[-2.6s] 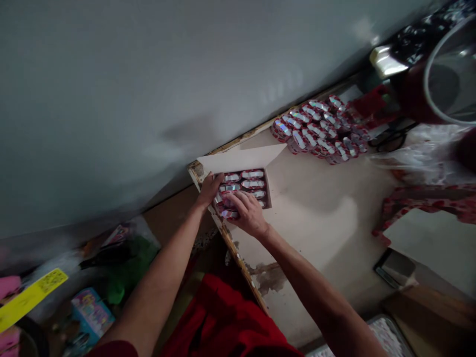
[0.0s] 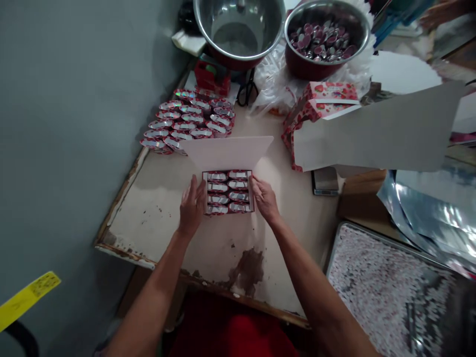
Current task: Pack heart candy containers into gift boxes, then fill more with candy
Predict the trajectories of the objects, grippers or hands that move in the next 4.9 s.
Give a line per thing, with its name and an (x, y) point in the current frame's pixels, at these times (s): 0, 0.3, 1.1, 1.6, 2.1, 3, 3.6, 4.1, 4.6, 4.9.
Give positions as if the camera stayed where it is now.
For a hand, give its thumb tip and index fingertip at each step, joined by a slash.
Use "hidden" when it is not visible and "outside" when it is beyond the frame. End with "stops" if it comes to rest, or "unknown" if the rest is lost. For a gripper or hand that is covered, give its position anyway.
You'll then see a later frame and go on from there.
left hand: (209, 197)/(200, 179) (211, 191)/(205, 168) (226, 214)/(224, 184) (249, 227)/(243, 219) (256, 222)/(249, 216) (217, 208)/(205, 194) (217, 217)/(203, 191) (223, 208)/(213, 191) (231, 203)/(230, 185) (236, 213)/(231, 192)
right hand: (249, 186)/(246, 178) (246, 185)/(250, 160) (226, 227)/(223, 189) (227, 209)/(220, 180) (230, 211)/(219, 184) (236, 207)/(224, 186) (209, 209)/(205, 203) (234, 208)/(213, 195) (259, 202)/(241, 192) (252, 209)/(244, 194)

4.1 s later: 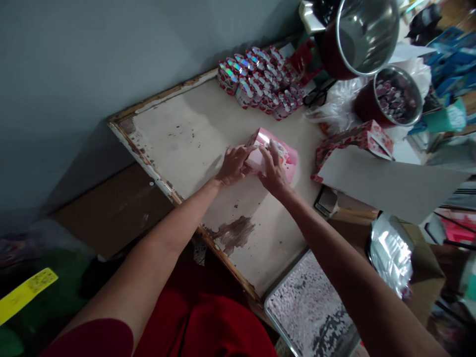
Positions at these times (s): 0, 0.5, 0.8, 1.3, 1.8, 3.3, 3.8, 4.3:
pink strawberry gift box: (272, 159) (273, 155) (274, 154) (279, 164) outside outside outside outside
left hand: (253, 167)/(254, 147) (262, 167)/(270, 152) (263, 176)/(271, 157) unknown
right hand: (263, 171)/(257, 148) (279, 182)/(273, 164) (271, 183)/(274, 167) (285, 181)/(286, 182) outside outside outside outside

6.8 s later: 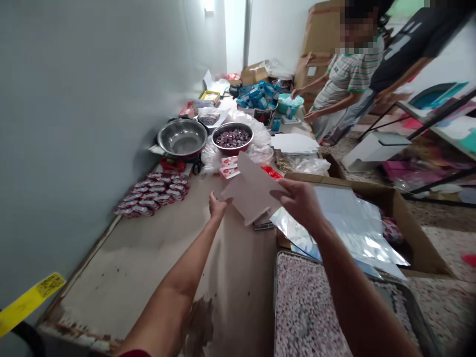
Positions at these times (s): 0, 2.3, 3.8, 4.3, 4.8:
pink strawberry gift box: (249, 190) (120, 269) hidden (106, 272) (99, 271)
pair of heart candy containers: hidden (136, 234) (106, 256) stops
pair of heart candy containers: hidden hidden (172, 183) (169, 198) (58, 283)
left hand: (233, 198)/(214, 191) (98, 264)/(101, 267) unknown
right hand: (273, 189)/(270, 192) (137, 246)/(138, 229) (174, 189)/(182, 178) (166, 199)/(175, 187) (92, 288)/(77, 272)

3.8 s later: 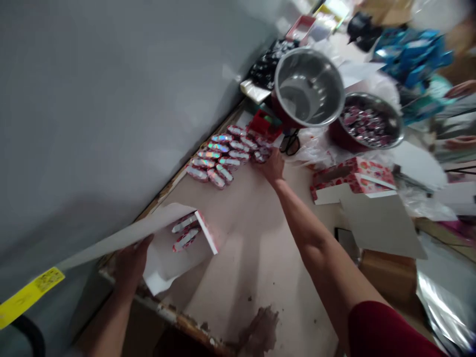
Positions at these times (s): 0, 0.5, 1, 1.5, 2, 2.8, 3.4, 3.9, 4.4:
pink strawberry gift box: hidden (178, 246) (174, 246) (170, 246) (184, 238) (176, 238) (179, 235) (181, 235) (176, 244)
pair of heart candy containers: (186, 232) (186, 232) (186, 232) (186, 226) (196, 221) (187, 221) stops
pair of heart candy containers: (263, 154) (265, 178) (152, 253) (149, 246) (171, 237) (153, 239) stops
pair of heart candy containers: (220, 176) (220, 176) (220, 176) (220, 176) (220, 176) (221, 175) (221, 215) (199, 241) (202, 247)
right hand: (254, 160)/(270, 149) (253, 175)/(267, 163) (162, 258)/(149, 239) (181, 253)/(171, 235) (188, 239)/(183, 235) (214, 185)/(225, 168) (204, 229)/(212, 197) (197, 238)/(196, 213) (190, 174)/(204, 158)

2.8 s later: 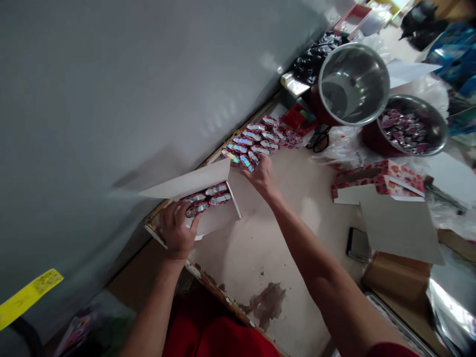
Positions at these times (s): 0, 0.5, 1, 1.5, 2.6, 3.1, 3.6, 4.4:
pink strawberry gift box: (210, 207) (209, 207) (209, 208) (205, 214) (205, 214) (221, 216) (288, 246) (288, 245)
pair of heart candy containers: (250, 161) (252, 193) (226, 215) (227, 221) stops
pair of heart candy containers: (234, 153) (234, 153) (234, 153) (231, 151) (198, 231) (269, 247) stops
left hand: (198, 212)/(188, 202) (191, 220)/(184, 200) (186, 222)/(182, 202) (182, 225)/(180, 206) (176, 223)/(179, 212) (198, 216)/(200, 212) (275, 235)/(269, 220) (275, 236)/(269, 218)
right hand: (243, 168)/(256, 155) (239, 201)/(250, 175) (228, 211)/(229, 189) (223, 156)/(236, 143) (194, 253)/(182, 227) (247, 219)/(245, 207) (314, 264)/(318, 250) (309, 254)/(315, 239)

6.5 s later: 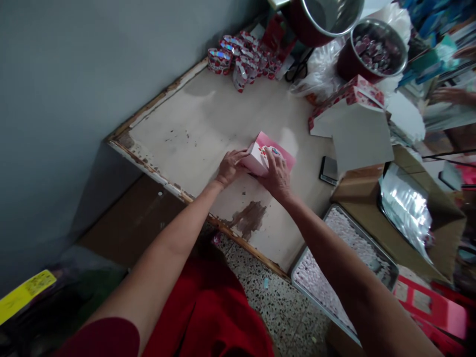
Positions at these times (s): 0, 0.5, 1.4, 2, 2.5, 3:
pink strawberry gift box: (268, 159) (269, 159) (274, 160) (270, 155) (313, 202) outside
left hand: (251, 166)/(250, 155) (249, 167)/(249, 156) (254, 165)/(265, 152) (259, 163)/(257, 147) unknown
right hand: (258, 174)/(266, 149) (243, 159)/(240, 156) (266, 178)/(264, 159) (264, 183)/(268, 167) (313, 220)/(304, 211) outside

